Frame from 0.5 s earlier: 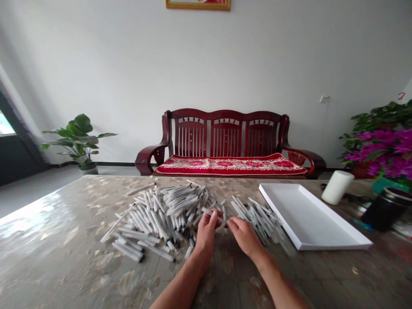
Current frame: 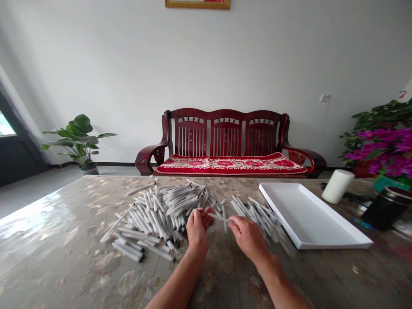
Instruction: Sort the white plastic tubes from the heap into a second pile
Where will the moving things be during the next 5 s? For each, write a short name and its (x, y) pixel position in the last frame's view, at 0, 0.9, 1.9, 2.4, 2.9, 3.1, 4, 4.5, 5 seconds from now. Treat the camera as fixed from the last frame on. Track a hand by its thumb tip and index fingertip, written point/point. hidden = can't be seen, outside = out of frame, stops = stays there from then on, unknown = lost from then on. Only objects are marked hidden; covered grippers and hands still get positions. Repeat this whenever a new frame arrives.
white plastic pen tube: hidden hidden (214, 211) (206, 209) (229, 213) (229, 217) (214, 213) stops
left hand: (201, 207)/(204, 211) (203, 217)/(207, 214) (220, 210)/(221, 214) (212, 207)/(210, 212) (223, 219)/(225, 219) (221, 220)/(224, 215) (217, 210)/(218, 216) stops
right hand: (231, 222)/(227, 224) (233, 223)/(225, 223) (224, 221)/(220, 227) (231, 220)/(228, 224) (241, 210)/(235, 207) (241, 209)/(238, 212) (231, 217)/(230, 218) (232, 215)/(231, 216) (233, 214)/(231, 218)

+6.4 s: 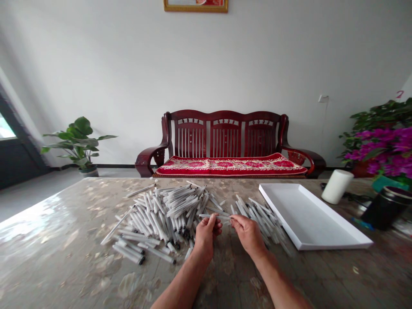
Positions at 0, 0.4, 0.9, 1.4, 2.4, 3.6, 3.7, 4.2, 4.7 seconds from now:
left hand: (219, 212)/(217, 219) (214, 210)/(212, 215) (218, 212)/(217, 217) (213, 209)/(212, 217) (214, 218)/(214, 213) (222, 222)/(226, 222) (222, 222)/(227, 221) (218, 219)/(215, 218) (217, 218)/(213, 222)
right hand: (231, 219)/(226, 219) (241, 219)/(234, 214) (233, 217)/(230, 221) (258, 207)/(256, 209) (226, 230)/(219, 230) (235, 223)/(234, 226) (237, 221)/(235, 224) (229, 222)/(226, 225) (228, 224)/(224, 224)

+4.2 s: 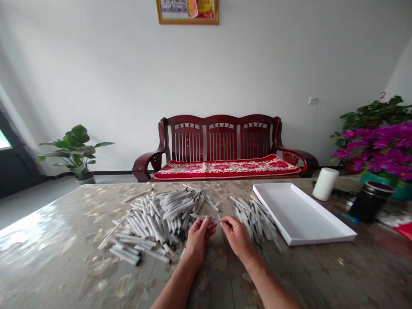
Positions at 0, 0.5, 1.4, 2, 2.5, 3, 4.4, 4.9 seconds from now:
white plastic pen tube: hidden hidden hidden hidden hidden hidden (211, 203) (219, 213)
left hand: (211, 218)/(209, 219) (210, 217)/(208, 222) (211, 217)/(209, 221) (209, 215)/(206, 223) (210, 215)/(207, 221) (211, 215)/(208, 220) (223, 242)/(229, 238) (215, 221)/(216, 217)
right hand: (223, 221)/(220, 224) (222, 224)/(218, 223) (224, 219)/(221, 224) (225, 221)/(222, 224) (226, 223)/(222, 223) (249, 213)/(247, 213) (217, 208)/(219, 209) (231, 207)/(230, 210)

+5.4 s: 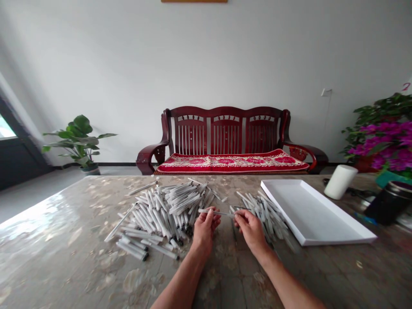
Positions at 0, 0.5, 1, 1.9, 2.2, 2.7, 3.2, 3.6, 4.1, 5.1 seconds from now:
left hand: (214, 207)/(212, 209) (217, 209)/(214, 212) (216, 209)/(213, 212) (216, 209)/(214, 213) (217, 209)/(214, 213) (214, 209)/(211, 214) (215, 209)/(213, 214) (206, 206)/(205, 212) (218, 210)/(216, 214) (225, 216)/(221, 216)
right hand: (235, 213)/(234, 215) (236, 214)/(237, 223) (237, 213)/(236, 221) (238, 215)/(235, 217) (238, 215)/(235, 221) (243, 217)/(238, 214) (240, 216)/(237, 218) (258, 208)/(256, 210) (252, 212)/(248, 207) (242, 219)/(237, 214)

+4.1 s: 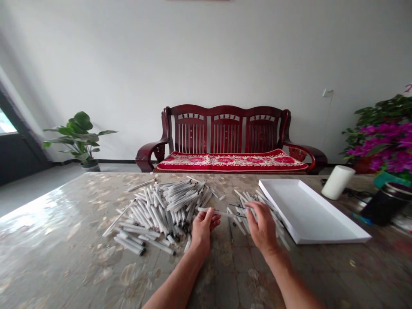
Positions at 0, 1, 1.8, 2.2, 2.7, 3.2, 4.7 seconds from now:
left hand: (215, 207)/(213, 212) (221, 213)/(218, 213) (208, 216)/(214, 219) (210, 214)/(213, 219) (214, 225)/(219, 223) (198, 229)/(204, 219) (221, 209)/(217, 211)
right hand: (248, 210)/(244, 205) (238, 217)/(234, 211) (235, 223)/(226, 217) (237, 223)/(228, 219) (236, 224)/(228, 219) (235, 223)/(227, 216) (233, 213)/(234, 223)

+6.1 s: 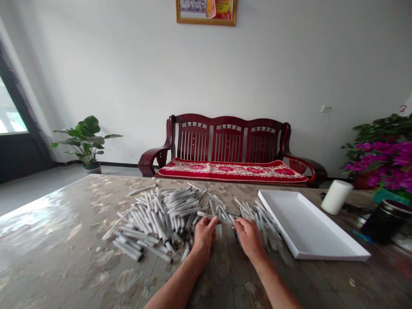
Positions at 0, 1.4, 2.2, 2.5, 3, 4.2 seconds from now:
white plastic pen tube: (214, 217) (213, 217) (212, 217) (198, 213) (220, 221) (226, 227)
left hand: (219, 215)/(218, 223) (218, 215)/(217, 222) (217, 214)/(216, 222) (204, 209)/(204, 216) (226, 221)/(225, 225) (224, 232)/(227, 227)
right hand: (235, 220)/(233, 225) (235, 221)/(231, 221) (235, 222)/(233, 222) (253, 219)/(251, 219) (230, 225)/(225, 228) (232, 232)/(225, 227)

